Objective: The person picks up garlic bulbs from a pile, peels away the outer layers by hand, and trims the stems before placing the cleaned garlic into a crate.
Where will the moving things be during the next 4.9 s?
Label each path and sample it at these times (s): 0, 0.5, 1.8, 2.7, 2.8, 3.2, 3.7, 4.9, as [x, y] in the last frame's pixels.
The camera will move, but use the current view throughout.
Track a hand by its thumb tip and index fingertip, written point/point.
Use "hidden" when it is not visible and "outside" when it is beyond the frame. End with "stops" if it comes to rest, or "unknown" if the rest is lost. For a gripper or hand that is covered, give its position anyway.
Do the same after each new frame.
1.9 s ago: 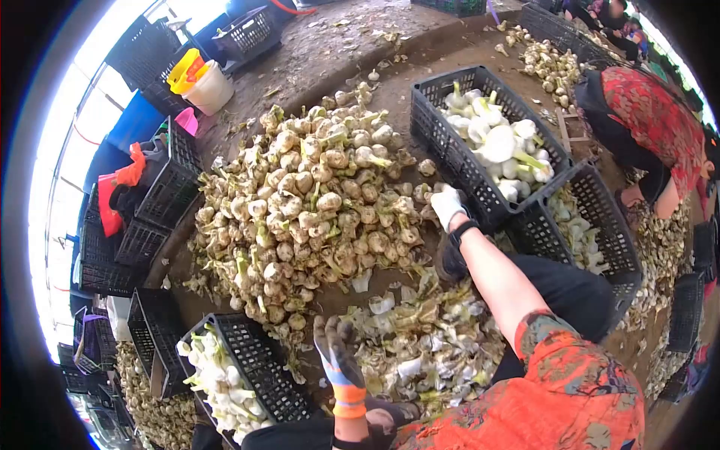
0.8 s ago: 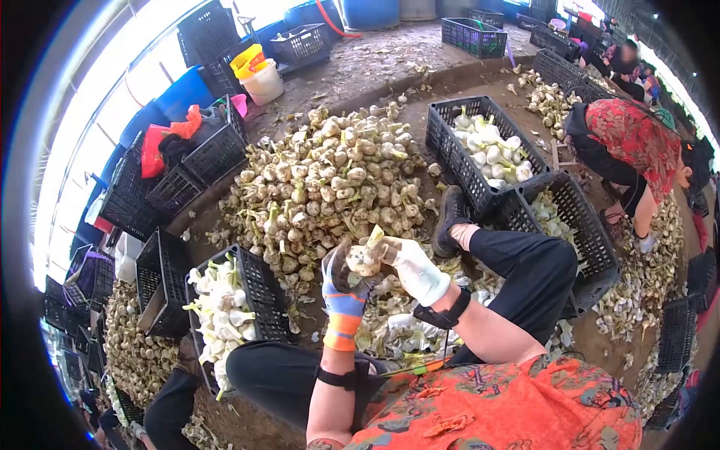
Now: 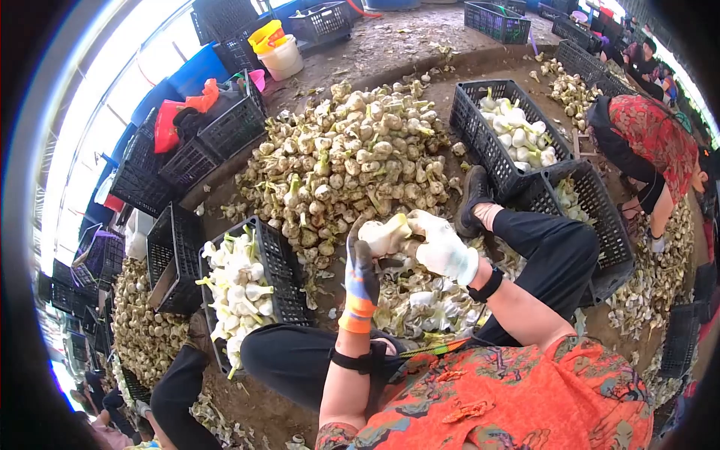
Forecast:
garlic bulb with short stem: [382, 237] [382, 257] [377, 246] hidden hidden hidden hidden hidden
garlic bulb with short stem: hidden hidden hidden [419, 195] [418, 199] [381, 226] [399, 245] [390, 245]
left hand: [365, 242]/[365, 220] [391, 271]/[367, 230] [355, 242]/[369, 232] [361, 246]/[343, 237] [376, 240]/[355, 224] [399, 242]/[363, 216] [420, 264]/[380, 229] [401, 259]/[379, 228]
right hand: [406, 245]/[397, 231] [424, 243]/[425, 232] [421, 236]/[412, 244] [419, 199]/[422, 186] [419, 197]/[415, 194] [393, 222]/[385, 217] [420, 249]/[408, 235] [415, 241]/[408, 229]

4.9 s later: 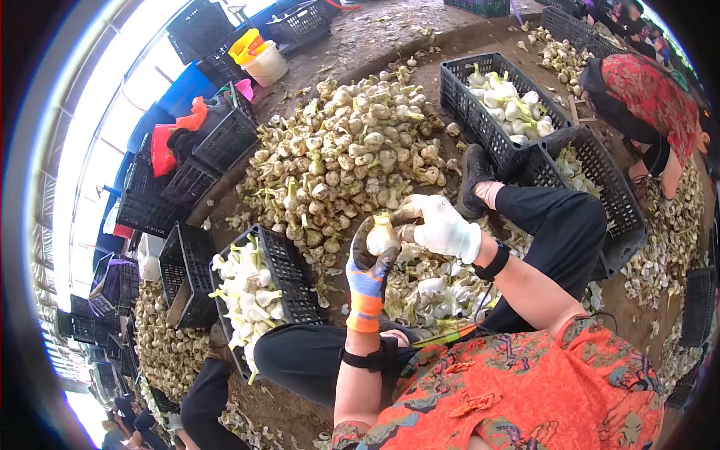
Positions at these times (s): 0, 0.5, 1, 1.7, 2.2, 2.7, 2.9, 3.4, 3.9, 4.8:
garlic bulb with short stem: [381, 238] [382, 245] [378, 250] [388, 245] [382, 241] [366, 268] [343, 264] [363, 256] [378, 242] hidden
left hand: [393, 251]/[370, 222] [404, 257]/[377, 226] [381, 267]/[370, 230] [397, 262]/[380, 236] [387, 248]/[363, 228] [349, 261]/[366, 230] [329, 253]/[335, 227] [347, 258]/[360, 251] [351, 243]/[362, 238] [379, 229]/[361, 216]
right hand: [405, 231]/[397, 220] [407, 239]/[406, 224] [425, 217]/[421, 213] [406, 229]/[402, 224] [403, 241]/[396, 232] [426, 192]/[421, 187] [422, 232]/[423, 204] [391, 221]/[386, 222] [382, 235]/[376, 239] [430, 133]/[433, 126]

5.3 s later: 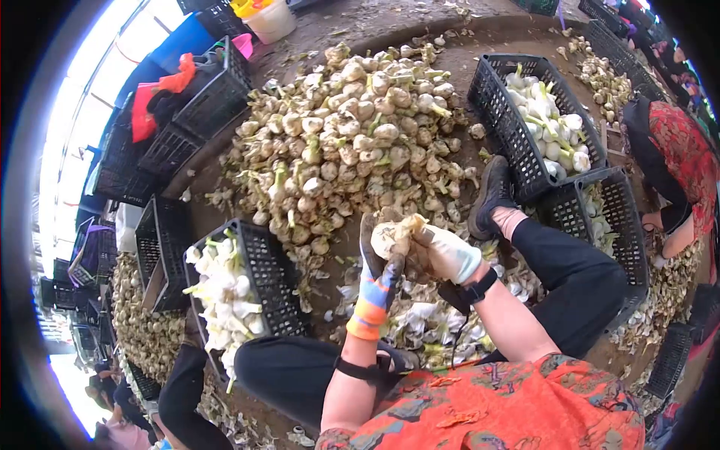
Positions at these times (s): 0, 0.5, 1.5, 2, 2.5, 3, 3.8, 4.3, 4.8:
garlic bulb with short stem: [390, 238] [375, 301] [384, 314] [383, 318] [380, 331] [381, 319] [390, 312] hidden hidden
garlic bulb with green stem: hidden hidden hidden hidden hidden hidden hidden [428, 134] [372, 225]
left hand: [401, 259]/[368, 219] [393, 311]/[356, 285] [404, 331]/[362, 289] [354, 291]/[369, 279] [355, 303]/[378, 293] [387, 343]/[377, 282] [407, 322]/[349, 277] [364, 280]/[319, 252] [363, 255]/[360, 223]
right hand: [416, 221]/[383, 226] [389, 301]/[384, 290] [407, 313]/[397, 294] [408, 333]/[391, 322] [413, 335]/[398, 327] [418, 336]/[406, 324] [407, 321]/[395, 289] [428, 134]/[425, 118] [385, 244]/[383, 204]

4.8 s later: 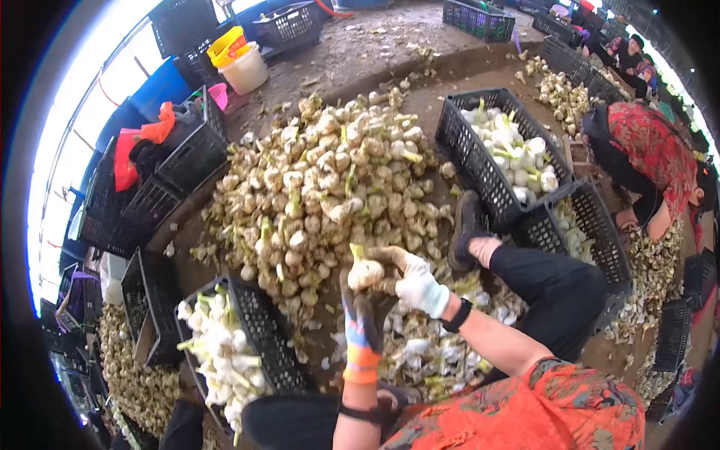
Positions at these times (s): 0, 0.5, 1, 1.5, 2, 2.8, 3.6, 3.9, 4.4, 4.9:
garlic bulb with green stem: [364, 273] [427, 330] [431, 346] [402, 360] [395, 363] [363, 330] hidden hidden hidden hidden
garlic bulb with green stem: hidden hidden hidden hidden hidden hidden hidden hidden [385, 237] [399, 322]
left hand: [361, 301]/[352, 272] [437, 334]/[396, 304] [430, 367]/[412, 324] [420, 382]/[387, 327] [424, 372]/[383, 324] [335, 337]/[348, 314] [348, 307]/[335, 296] [356, 313]/[337, 300] [354, 306]/[336, 295] [414, 332]/[377, 310]
right hand: [377, 289]/[372, 253] [446, 332]/[435, 310] [459, 339]/[451, 325] [435, 296]/[431, 285] [406, 350]/[407, 341] [421, 308]/[411, 296] [375, 198]/[384, 203] [386, 224]/[388, 220] [383, 229]/[378, 223] [413, 329]/[399, 304]

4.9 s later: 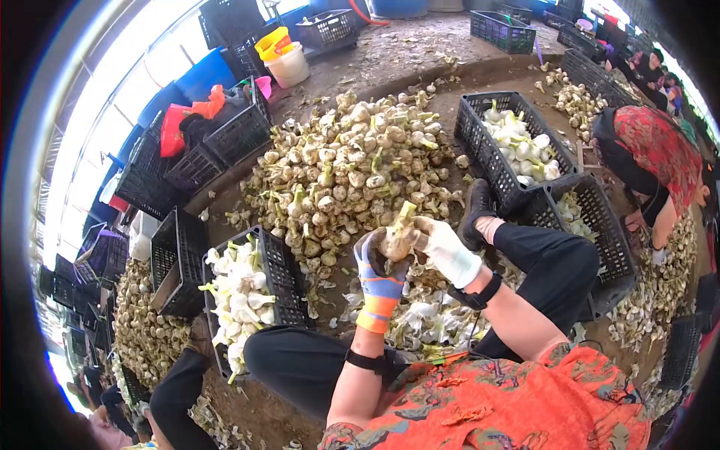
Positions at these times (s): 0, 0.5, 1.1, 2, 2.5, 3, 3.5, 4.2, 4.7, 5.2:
garlic bulb with green stem: [396, 241] [410, 253] [404, 253] [405, 264] [386, 266] [476, 175] hidden hidden hidden hidden
garlic bulb with long green stem: [376, 181] [376, 181] [376, 181] [376, 181] [376, 181] [376, 181] [377, 185] [416, 251] [436, 254] [427, 253]
left hand: [409, 259]/[380, 232] [426, 275]/[396, 235] [415, 267]/[396, 236] [415, 275]/[391, 246] [357, 263]/[377, 239] [354, 259]/[346, 249] [362, 249]/[336, 239] [406, 255]/[400, 233] [441, 275]/[423, 236] [434, 274]/[421, 237]
right hand: [404, 236]/[397, 225] [431, 255]/[420, 240] [433, 255]/[424, 251] [428, 259]/[429, 249] [440, 273]/[443, 267] [494, 177]/[479, 177] [373, 176]/[372, 176] [428, 249]/[422, 246] [453, 269]/[441, 249] [443, 255]/[433, 241]

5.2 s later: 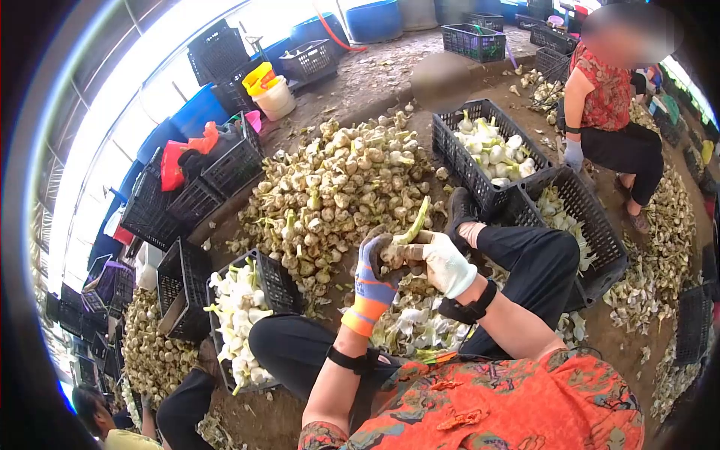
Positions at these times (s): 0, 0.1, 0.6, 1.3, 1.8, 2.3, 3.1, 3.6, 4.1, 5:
garlic bulb with long green stem: [395, 253] [392, 253] [377, 245] [390, 252] [382, 252] [378, 248] [393, 264] [405, 267] [410, 260] [392, 262]
left hand: [404, 272]/[386, 238] [404, 271]/[384, 238] [381, 255]/[360, 233] [396, 260]/[372, 242] [397, 267]/[371, 246] [373, 256]/[359, 245] [382, 256]/[388, 250] [406, 268]/[390, 243] [414, 261]/[410, 243] [373, 262]/[375, 250]
right hand: [405, 251]/[396, 240] [404, 252]/[395, 240] [400, 261]/[396, 240] [403, 255]/[397, 243] [394, 250]/[388, 239] [392, 255]/[388, 240] [430, 252]/[424, 244] [416, 265]/[416, 257] [422, 264]/[421, 251] [412, 257]/[403, 259]

